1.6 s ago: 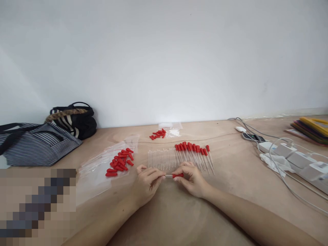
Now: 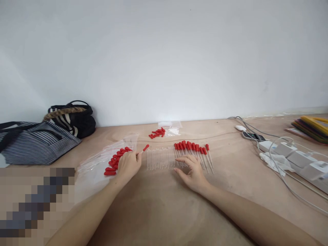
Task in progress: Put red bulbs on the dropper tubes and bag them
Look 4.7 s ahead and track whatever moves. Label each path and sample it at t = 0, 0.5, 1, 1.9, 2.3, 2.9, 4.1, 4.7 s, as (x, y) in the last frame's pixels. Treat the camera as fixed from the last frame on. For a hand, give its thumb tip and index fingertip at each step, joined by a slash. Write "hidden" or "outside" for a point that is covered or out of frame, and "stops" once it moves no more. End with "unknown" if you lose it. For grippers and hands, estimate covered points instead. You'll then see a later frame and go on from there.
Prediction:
red rubber bulb: (146, 148) (144, 150) (138, 150) stops
clear dropper tube: (139, 154) (143, 158) (142, 159) (140, 164) stops
red rubber bulb: hidden hidden hidden hidden (131, 160) (162, 176) (160, 181) (164, 179)
clear dropper tube: hidden hidden hidden (179, 170) (180, 164) (173, 175) (173, 179) (174, 179)
left hand: (140, 153)/(139, 159) (142, 156)/(140, 160) (148, 156)/(144, 163) (140, 159)/(142, 160) (131, 161)/(131, 164) (163, 179)/(165, 178) (164, 181)/(167, 182) (164, 180)/(168, 181)
right hand: (177, 168)/(176, 162) (177, 170)/(175, 164) (177, 172)/(175, 167) (180, 160)/(179, 166) (178, 164)/(177, 167) (174, 177)/(169, 176) (175, 180)/(166, 178) (175, 179)/(170, 181)

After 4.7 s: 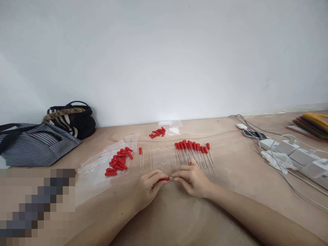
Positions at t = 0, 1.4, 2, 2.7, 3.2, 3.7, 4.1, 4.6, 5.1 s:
red rubber bulb: (165, 179) (161, 168) (161, 171) (136, 151) stops
clear dropper tube: (175, 178) (175, 171) (174, 176) (136, 166) stops
red rubber bulb: hidden hidden hidden hidden (131, 156) (130, 154) (143, 162) (152, 178) (152, 178)
left hand: (165, 180)/(169, 181) (165, 175)/(163, 170) (164, 172)/(161, 169) (138, 156)/(136, 156) (133, 152)/(133, 154) (130, 154)/(132, 155) (142, 165)/(143, 165) (144, 153)/(141, 155) (153, 154)/(152, 159)
right hand: (176, 178)/(171, 180) (173, 173)/(169, 175) (172, 177)/(168, 179) (175, 175)/(172, 172) (177, 176)/(173, 173) (176, 177)/(172, 176) (175, 178)/(173, 179) (176, 177)/(175, 180) (174, 174)/(172, 173)

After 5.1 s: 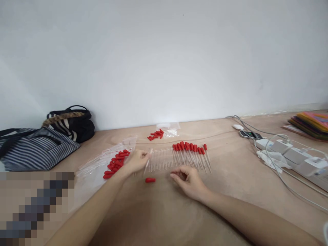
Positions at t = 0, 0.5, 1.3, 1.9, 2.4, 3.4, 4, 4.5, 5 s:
red rubber bulb: (150, 180) (154, 179) (160, 175) (160, 180) (160, 180) (139, 152) stops
clear dropper tube: (148, 162) (168, 185) (172, 175) (172, 178) (174, 177) (145, 167) (139, 166) stops
clear dropper tube: hidden hidden hidden hidden hidden hidden (149, 161) (149, 163) (174, 179)
left hand: (152, 156)/(150, 161) (164, 179)/(166, 178) (166, 177)/(166, 177) (166, 181)/(166, 179) (164, 183)/(164, 179) (144, 155)/(142, 147) (142, 154)/(140, 156) (151, 157)/(146, 162) (171, 171)/(173, 172)
right hand: (171, 175)/(170, 175) (174, 170)/(172, 172) (173, 176)/(168, 178) (176, 180)/(167, 179) (174, 180)/(169, 177) (173, 178)/(170, 176) (175, 179)/(171, 177) (175, 178)/(172, 177) (172, 176)/(169, 172)

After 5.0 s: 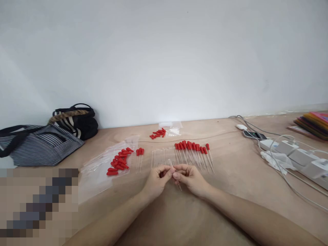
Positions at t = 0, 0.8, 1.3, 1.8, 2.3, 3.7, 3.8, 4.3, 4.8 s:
red rubber bulb: hidden (132, 158) (161, 174) (160, 176) (160, 178) (159, 180) (159, 180) (135, 151) (149, 152)
clear dropper tube: (175, 177) (178, 168) (173, 174) (173, 176) (173, 178) (173, 180) (173, 180) (145, 159) (144, 164)
left hand: (173, 169)/(175, 171) (133, 161)/(136, 162) (162, 176)/(166, 175) (163, 178)/(166, 175) (163, 180)/(166, 176) (164, 183)/(167, 181) (163, 183)/(168, 182) (135, 152)/(139, 154) (144, 151)/(145, 155)
right hand: (174, 174)/(170, 170) (176, 171)/(174, 169) (176, 176)/(170, 175) (175, 180)/(169, 178) (179, 181)/(170, 180) (172, 180)/(167, 183) (172, 181)/(166, 184) (178, 176)/(172, 171) (179, 175)/(173, 173)

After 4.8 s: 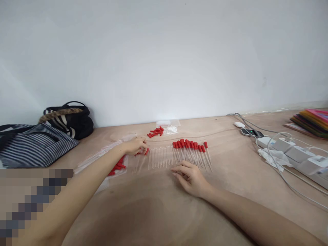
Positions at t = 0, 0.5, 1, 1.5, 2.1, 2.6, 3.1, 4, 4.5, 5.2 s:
red rubber bulb: hidden (109, 172) (109, 172) (109, 170) (110, 168) (154, 171) (160, 173) (158, 175) (159, 177) (160, 179)
clear dropper tube: hidden hidden hidden hidden hidden (165, 161) (174, 169) (172, 173) (172, 175) (174, 178)
left hand: (141, 150)/(143, 154) (111, 161)/(111, 162) (112, 172)/(113, 167) (115, 172)/(113, 172) (117, 170)/(116, 170) (158, 173)/(157, 171) (164, 175)/(165, 174) (163, 176)/(164, 173) (163, 178)/(165, 176) (167, 181)/(167, 178)
right hand: (177, 174)/(171, 173) (157, 161)/(157, 163) (146, 162)/(146, 159) (147, 159)/(148, 156) (144, 159)/(147, 158) (173, 161)/(167, 159) (181, 170)/(177, 170) (180, 174)/(174, 174) (181, 178)/(174, 176) (180, 177)/(175, 178)

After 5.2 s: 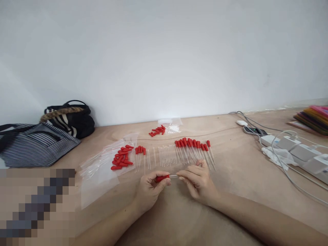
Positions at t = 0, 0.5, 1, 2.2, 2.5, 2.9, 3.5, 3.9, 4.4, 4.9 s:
red rubber bulb: (162, 178) (162, 178) (160, 181) (142, 154) stops
clear dropper tube: (177, 177) (177, 176) (175, 178) (141, 166) (139, 169) stops
red rubber bulb: hidden hidden (116, 168) (116, 164) (113, 164) (113, 167) (169, 174) (167, 174) (165, 175) (165, 179)
clear dropper tube: hidden hidden hidden hidden (151, 159) (152, 155) (185, 163) (180, 172) (178, 175) (179, 179)
left hand: (170, 180)/(169, 177) (169, 180)/(168, 178) (168, 182)/(164, 183) (121, 165)/(123, 164) (120, 165)/(118, 164) (117, 169)/(117, 168) (173, 176)/(173, 175) (171, 176)/(170, 174) (170, 174)/(169, 175) (170, 179)/(170, 178)
right hand: (183, 176)/(177, 177) (180, 175)/(177, 179) (178, 178)/(174, 180) (143, 159)/(145, 156) (149, 162)/(149, 160) (147, 158)/(149, 160) (186, 166)/(188, 170) (185, 174)/(180, 174) (183, 179)/(175, 176) (186, 181)/(176, 179)

